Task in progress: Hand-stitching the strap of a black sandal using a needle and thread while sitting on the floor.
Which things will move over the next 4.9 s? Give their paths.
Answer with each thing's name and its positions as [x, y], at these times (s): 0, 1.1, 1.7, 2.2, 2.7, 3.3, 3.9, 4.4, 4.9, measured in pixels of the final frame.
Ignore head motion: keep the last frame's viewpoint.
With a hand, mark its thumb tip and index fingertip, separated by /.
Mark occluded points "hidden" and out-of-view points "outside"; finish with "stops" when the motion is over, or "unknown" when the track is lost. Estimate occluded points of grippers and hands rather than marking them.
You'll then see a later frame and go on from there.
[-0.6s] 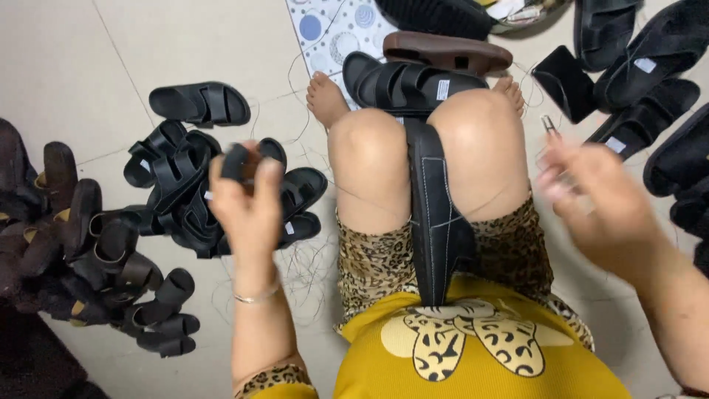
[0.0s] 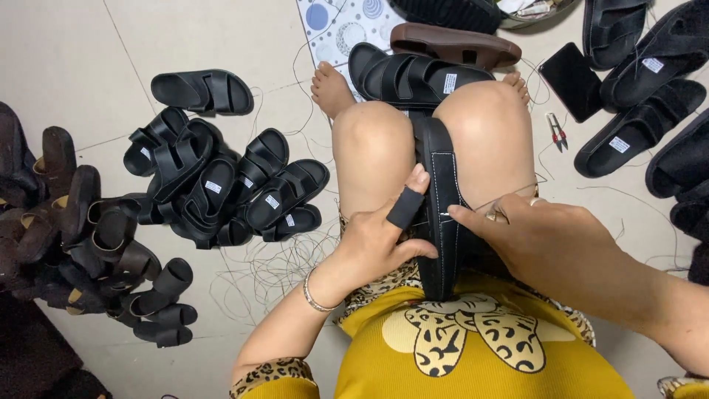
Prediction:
stitching awl needle: [487, 215] [510, 225] [511, 227] [511, 229] hidden hidden [495, 212] [492, 207] [475, 206]
sewing thread: [487, 203] [465, 222] [418, 222] [437, 219] [486, 202] [417, 191] [421, 210] [529, 186] [426, 217]
left hand: [439, 254]/[420, 179] [391, 202]/[391, 197] [460, 304]/[435, 305] [428, 330]/[419, 331] [404, 230]/[372, 255] [327, 101]/[349, 85] [370, 183]/[360, 156] [438, 249]/[424, 164] [413, 225]/[402, 206]
right hand: [507, 237]/[459, 212] [490, 235]/[485, 232] [464, 244]/[439, 236] [474, 230]/[464, 219] outside [501, 271]/[479, 265] [505, 229]/[470, 194] [504, 223]/[462, 209] [467, 220]/[465, 184]

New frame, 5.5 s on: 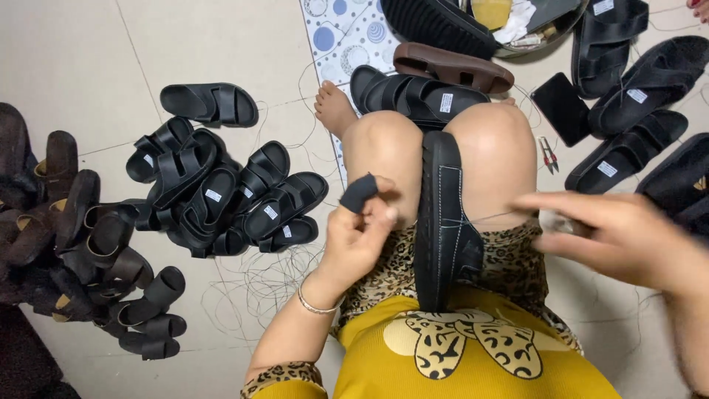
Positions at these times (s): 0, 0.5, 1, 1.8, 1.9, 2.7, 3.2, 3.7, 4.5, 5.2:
black sandal with white stitching: [444, 222] [444, 222] [444, 222] [444, 222] [444, 222] [444, 222] [431, 210] [427, 213] [436, 211] [429, 209]
stitching awl needle: [556, 223] [513, 243] [492, 225] hidden hidden [572, 166] [475, 202] [440, 204] [615, 176] [440, 201]
sewing thread: [483, 217] [449, 233] [413, 216] [482, 205] [477, 203] [474, 194] hidden hidden [480, 198] [362, 211]
left hand: [393, 209]/[390, 186] [450, 258]/[441, 251] [462, 281]/[441, 285] [397, 251]/[376, 266] [401, 257]/[416, 259] [275, 103]/[278, 117] [420, 237]/[410, 154] [425, 229]/[412, 157] [388, 194]/[383, 168] [420, 221]/[414, 188]
right hand: [541, 249]/[520, 205] [478, 251]/[476, 250] [457, 231]/[435, 229] [691, 115]/[658, 102] unknown

